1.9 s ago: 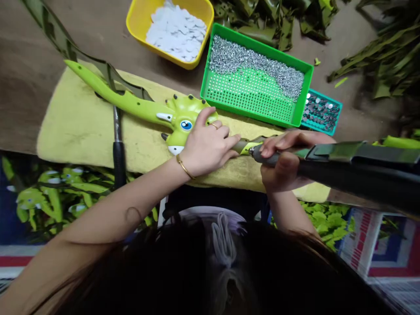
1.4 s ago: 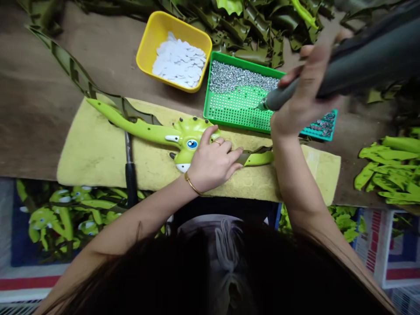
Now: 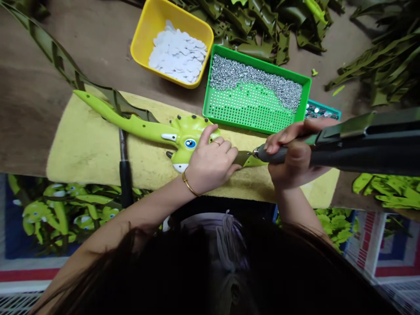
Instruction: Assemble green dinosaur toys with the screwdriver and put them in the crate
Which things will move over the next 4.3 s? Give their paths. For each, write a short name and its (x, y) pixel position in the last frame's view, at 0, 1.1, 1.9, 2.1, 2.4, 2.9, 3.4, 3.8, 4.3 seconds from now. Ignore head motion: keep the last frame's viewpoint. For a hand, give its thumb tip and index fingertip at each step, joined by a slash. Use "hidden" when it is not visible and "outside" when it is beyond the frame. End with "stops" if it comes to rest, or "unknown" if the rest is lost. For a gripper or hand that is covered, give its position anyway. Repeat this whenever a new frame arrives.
green dinosaur toy bow: (190, 144) (190, 143) (195, 144) (195, 143) (195, 144) (203, 150) (205, 150) (206, 150) (208, 148)
grey electric screwdriver: (345, 147) (355, 151) (357, 58) (362, 55) (348, 62) outside (318, 194) hidden (334, 42)
left hand: (241, 164)/(236, 154) (241, 164)/(236, 153) (190, 160)/(175, 153) (192, 162)/(175, 154) (193, 163)/(175, 154) (199, 168)/(180, 160) (201, 167)/(183, 160) (201, 167)/(184, 162) (203, 167)/(188, 160)
right hand: (290, 151)/(305, 123) (292, 138)/(319, 104) (305, 56)/(310, 43) (314, 54)/(308, 58) (313, 58)/(303, 64) (373, 97)/(392, 66) (244, 191)/(263, 159) (279, 164)/(297, 130) (275, 53)/(279, 29)

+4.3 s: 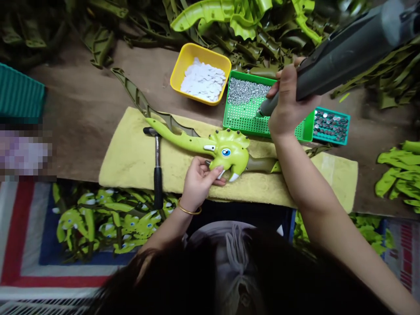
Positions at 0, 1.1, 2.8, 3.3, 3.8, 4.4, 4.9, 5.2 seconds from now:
green dinosaur toy bow: (228, 153) (229, 153) (234, 156) (235, 159) (235, 159) (231, 161) (225, 163) (243, 165)
grey electric screwdriver: (331, 63) (318, 81) hidden (301, 56) (298, 56) (251, 132) (261, 152) (298, 44)
left hand: (226, 169)/(210, 165) (226, 167)/(211, 165) (236, 182)/(217, 170) (234, 182)/(221, 170) (234, 180)/(223, 166) (193, 147)/(166, 137) (199, 150)/(185, 143) (211, 154)/(197, 150)
right hand: (284, 75)/(284, 57) (292, 73)/(301, 55) unknown

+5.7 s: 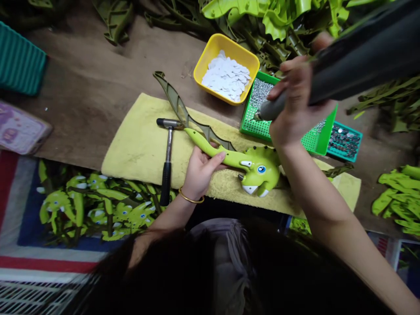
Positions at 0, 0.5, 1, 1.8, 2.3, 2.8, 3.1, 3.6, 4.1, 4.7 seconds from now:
green dinosaur toy bow: (261, 170) (247, 173) (264, 169) (266, 169) (246, 173) (252, 177) (269, 175) (270, 188) (27, 241) (73, 206)
grey electric screwdriver: (345, 68) hidden hidden hidden hidden hidden (397, 162) outside (377, 155) (377, 155)
left hand: (228, 154)/(214, 147) (226, 154)/(214, 149) (227, 150)/(216, 146) (218, 138)/(207, 135) (220, 140)/(205, 140) (216, 143)/(202, 137) (248, 176)/(257, 157) (250, 193)/(256, 167) (29, 272)/outside (62, 255)/(82, 217)
right hand: (305, 71)/(319, 42) (245, 171)/(259, 120) (312, 82)/(327, 61) (307, 81)/(323, 44) (196, 110)/(207, 66) unknown

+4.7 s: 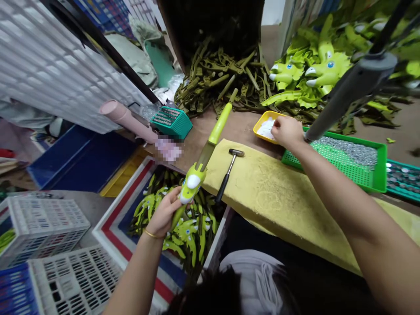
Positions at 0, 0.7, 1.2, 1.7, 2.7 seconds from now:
green dinosaur toy bow: (193, 182) (214, 164) (220, 168) (197, 181) (200, 204)
small black-handled hammer: (228, 173) (228, 173) (228, 173) (229, 174) (243, 164)
small white plastic tab: hidden (232, 176) (225, 181) hidden hidden
left hand: (189, 199)/(189, 192) (212, 183)/(215, 186) (217, 187)/(218, 187) (195, 202)/(199, 200) (199, 219)/(192, 212)
right hand: (275, 128)/(274, 128) (233, 181)/(232, 180) (226, 183)/(229, 183) (211, 197)/(221, 190) (253, 186)/(249, 170)

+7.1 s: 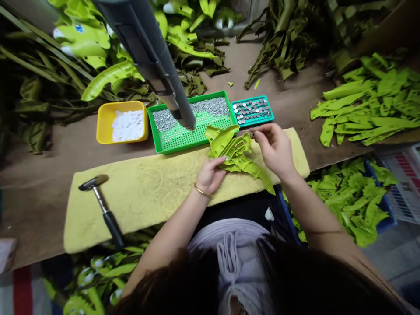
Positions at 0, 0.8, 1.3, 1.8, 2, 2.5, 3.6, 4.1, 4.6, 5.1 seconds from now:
lime green dinosaur shell half: (235, 153) (231, 151) (226, 148) (235, 160) (231, 167) stops
olive green wing piece: hidden hidden hidden hidden hidden hidden (146, 190) (183, 193) (173, 173) (178, 177)
left hand: (227, 157)/(227, 145) (225, 157)/(224, 144) (226, 155)/(224, 142) (225, 152)/(224, 148) (236, 158)/(230, 150) (43, 102)/(2, 93) (189, 178)/(191, 163) (219, 180)/(220, 166) (217, 175)/(222, 164) (215, 177)/(220, 164)
right hand: (258, 130)/(257, 131) (245, 120)/(243, 122) (238, 144)/(239, 145) (249, 150)/(245, 148) (238, 169)/(237, 167) (228, 171)/(231, 166) (237, 167)/(239, 161) (231, 167)/(225, 160) stops

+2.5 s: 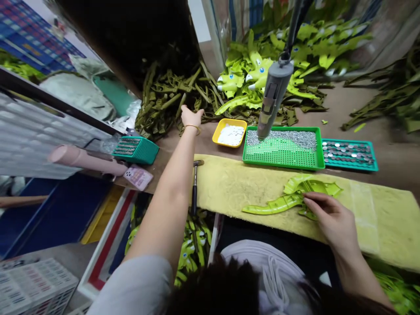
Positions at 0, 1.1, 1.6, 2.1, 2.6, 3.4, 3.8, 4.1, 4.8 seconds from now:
lime green dinosaur shell half: (301, 194) (304, 194) (306, 192) (302, 194) (300, 194) (300, 197) (300, 198) (297, 196) (308, 199)
olive green wing piece: hidden (232, 182) (252, 198) (252, 178) (253, 183) (259, 184) (258, 185) (269, 188) (269, 188)
left hand: (200, 111)/(189, 105) (263, 187)/(267, 177) (287, 203)/(291, 191) (288, 197)/(294, 189) (284, 198)/(292, 189) (258, 188)/(251, 181) (252, 177)/(246, 183) (264, 196)/(254, 200) (299, 201)/(293, 198)
right hand: (304, 199)/(305, 196) (316, 200)/(318, 195) (306, 196)/(300, 188) (302, 195)/(299, 187) (301, 196)/(297, 187) (302, 195)/(301, 186) (303, 197)/(301, 188) (298, 195)/(296, 186) (299, 220)/(300, 198)

